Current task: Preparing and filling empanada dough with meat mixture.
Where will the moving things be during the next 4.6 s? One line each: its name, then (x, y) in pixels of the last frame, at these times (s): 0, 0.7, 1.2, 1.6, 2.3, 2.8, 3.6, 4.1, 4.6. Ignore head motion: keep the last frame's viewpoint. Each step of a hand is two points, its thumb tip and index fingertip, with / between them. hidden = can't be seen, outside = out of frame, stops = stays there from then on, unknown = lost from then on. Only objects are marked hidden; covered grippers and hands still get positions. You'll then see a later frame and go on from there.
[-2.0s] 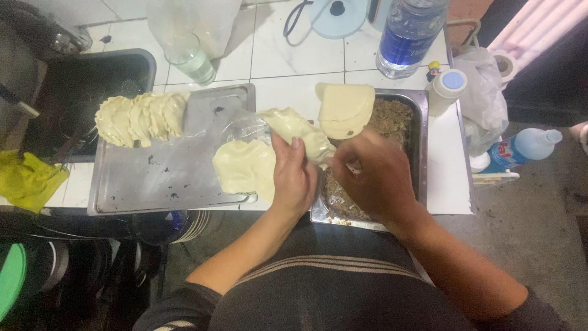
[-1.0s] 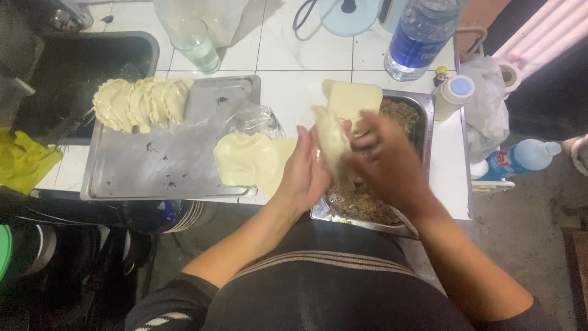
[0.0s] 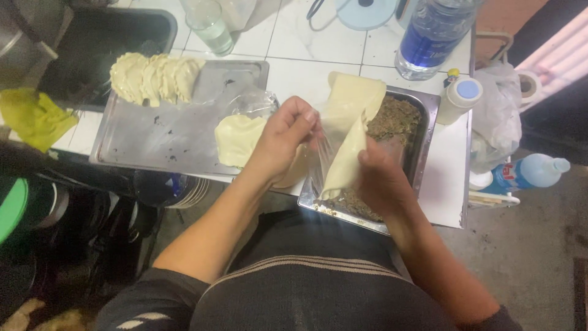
folded filled empanada: (346, 158) (321, 191) (305, 183) (297, 173) (265, 117) (307, 133) (317, 135) (324, 142) (324, 146)
clear plastic separator film: (317, 158) (308, 128) (179, 136) (184, 138) (180, 153) stops
left hand: (313, 114)/(314, 121) (268, 125)/(280, 139) (160, 105)/(159, 105) (161, 116)/(159, 113) (228, 164)/(235, 161) (284, 183)/(290, 180) (295, 188)/(298, 185) (304, 191)/(300, 182) (300, 193)/(301, 183)
right hand: (362, 155)/(336, 131) (330, 166)/(316, 150) (308, 153)/(308, 154) (301, 149)/(303, 146) (275, 106)/(268, 96) (315, 120)/(292, 114) (321, 131)/(308, 113) (326, 137)/(311, 117) (328, 142)/(309, 127)

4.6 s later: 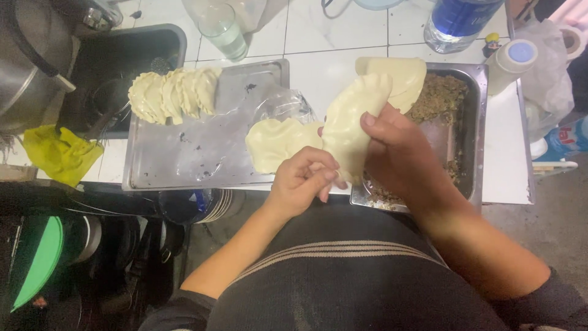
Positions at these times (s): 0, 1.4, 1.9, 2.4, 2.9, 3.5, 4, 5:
folded filled empanada: (353, 124) (353, 132) (342, 154) (342, 146) (345, 148) (341, 152) (342, 153) (338, 167)
left hand: (331, 176)/(331, 166) (330, 170)/(326, 158) (323, 182)/(322, 173) (322, 170)/(309, 160) (328, 181)/(319, 178) (324, 174)/(316, 163) (326, 170)/(330, 172) (322, 175)/(320, 175)
right hand: (361, 117)/(336, 107) (361, 135)/(341, 118) (356, 141)/(325, 136) (342, 155)/(336, 131) (348, 148)/(335, 126) (346, 149)/(332, 127) (345, 155)/(335, 126) (340, 171)/(328, 136)

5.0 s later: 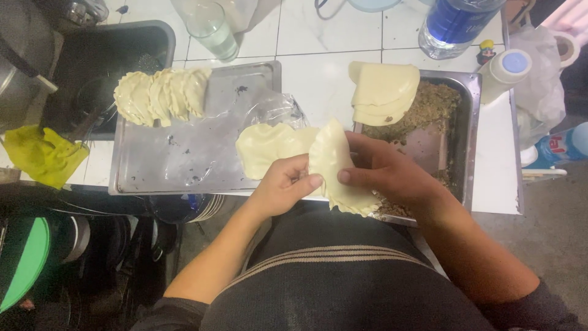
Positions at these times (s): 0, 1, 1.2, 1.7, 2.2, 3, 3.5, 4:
folded filled empanada: (336, 170) (335, 169) (334, 172) (338, 174) (337, 179) (331, 188) (312, 192) (258, 135)
left hand: (319, 177)/(318, 177) (312, 172)/(304, 161) (317, 173)/(323, 171) (306, 174)/(307, 160) (317, 170)/(320, 168) (311, 171)/(304, 165) (283, 175)/(283, 173) (192, 121)/(196, 107)
right hand: (339, 175)/(327, 138) (340, 171)/(326, 142) (337, 178)/(328, 141) (341, 176)/(327, 149) (339, 187)/(327, 150) (326, 199)/(311, 144) (310, 199)/(304, 178) (254, 135)/(258, 126)

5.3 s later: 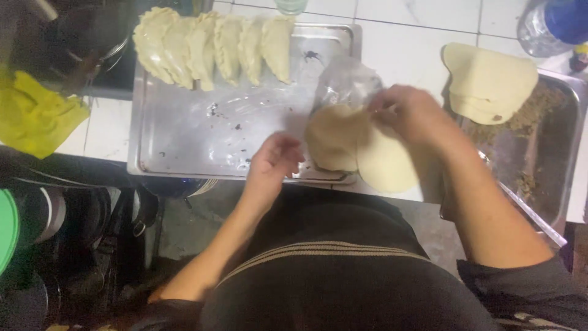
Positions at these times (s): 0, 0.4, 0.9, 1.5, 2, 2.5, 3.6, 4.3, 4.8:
wavy-edged dough disc: (335, 138) (333, 133) (340, 140) (349, 137) (338, 135) (317, 126) (364, 151) (330, 164) (410, 182)
smooth round dough disc: (390, 156) (389, 160) (413, 182) (469, 193) (423, 188) (415, 176) (504, 175) stops
metal spoon: (514, 198) (514, 198) (514, 198) (514, 198) (514, 198) (514, 198) (514, 198) (511, 168) outside
left hand: (293, 157)/(296, 142) (333, 161)/(333, 153) (337, 135)/(327, 122) (401, 181)/(395, 159) (375, 156)/(375, 157) (302, 121)/(303, 116) (341, 138)/(375, 126) (358, 151)/(380, 128) (407, 166)/(432, 147)
right hand: (372, 117)/(370, 111) (386, 125)/(390, 122) (382, 142)/(377, 141) (473, 182)/(477, 182) (418, 160)/(399, 138) (392, 149)/(391, 142) (406, 193)/(390, 185) (537, 183)/(545, 179) outside

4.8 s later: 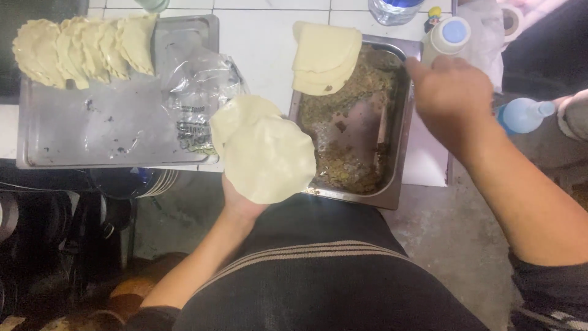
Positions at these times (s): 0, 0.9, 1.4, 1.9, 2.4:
metal spoon: (397, 63) (386, 100) (365, 103) (368, 111) (361, 119)
left hand: (232, 140)/(260, 121) (246, 137)/(274, 123) (239, 135)/(268, 122) stops
right hand: (427, 79)/(417, 67) (411, 125)/(409, 110) (402, 123)/(393, 94) (413, 122)/(396, 106) (371, 122)/(379, 121)

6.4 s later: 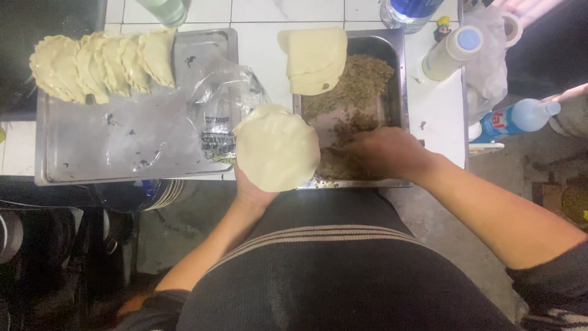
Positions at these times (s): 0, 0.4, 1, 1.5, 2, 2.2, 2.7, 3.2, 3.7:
wavy-edged dough disc: hidden (262, 134) (326, 132) (302, 139) (277, 141) (289, 142) (288, 128) (334, 124) (342, 113)
metal spoon: (347, 152) (355, 161) (340, 129) (383, 109) (374, 138) (356, 165) (368, 157) (353, 104) (350, 137)
right hand: (366, 152)/(347, 145) (370, 162)/(360, 158) (378, 160)/(356, 131) (411, 135)/(394, 117) (398, 144)/(375, 130) (383, 167)/(365, 151) (397, 160)/(378, 152) (385, 148)/(373, 115) (377, 166)/(360, 133)

